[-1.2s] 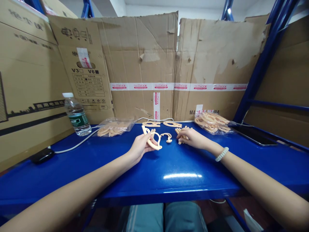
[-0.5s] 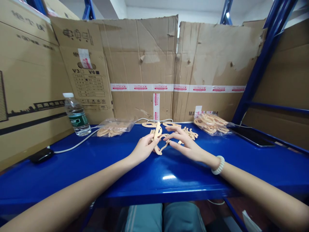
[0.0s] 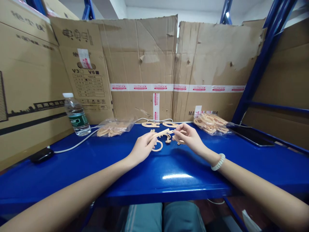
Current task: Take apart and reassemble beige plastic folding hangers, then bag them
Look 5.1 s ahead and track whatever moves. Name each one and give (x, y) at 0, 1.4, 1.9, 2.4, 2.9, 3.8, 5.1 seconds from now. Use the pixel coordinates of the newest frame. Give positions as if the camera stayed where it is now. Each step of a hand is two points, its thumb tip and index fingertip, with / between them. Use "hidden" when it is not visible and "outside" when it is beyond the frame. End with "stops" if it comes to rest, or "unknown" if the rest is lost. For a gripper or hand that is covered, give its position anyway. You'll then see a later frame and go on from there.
beige curved plastic hanger arm: (157, 135) (149, 149) (148, 150) (152, 147) (157, 147) (155, 150) (148, 139)
small beige plastic hanger clip: (171, 132) (172, 133) (190, 129) hidden hidden hidden hidden
left hand: (157, 138)/(160, 136) (160, 139)/(156, 146) (155, 134)/(155, 138) (153, 134)/(154, 136) (151, 131)/(147, 122) (161, 153)/(160, 156) (144, 142)/(150, 145)
right hand: (173, 132)/(174, 132) (173, 135)/(174, 140) (192, 128)/(189, 130) (168, 151)/(163, 144) (167, 155)/(167, 153) (166, 157)/(165, 155) (167, 139)/(165, 138)

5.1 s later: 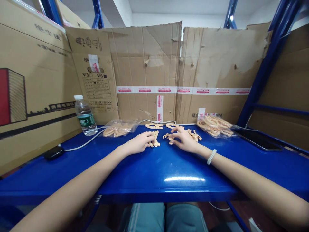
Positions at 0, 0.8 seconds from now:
left hand: (148, 143)/(154, 145) (158, 146)/(163, 144)
right hand: (171, 141)/(168, 139) (197, 144)/(189, 136)

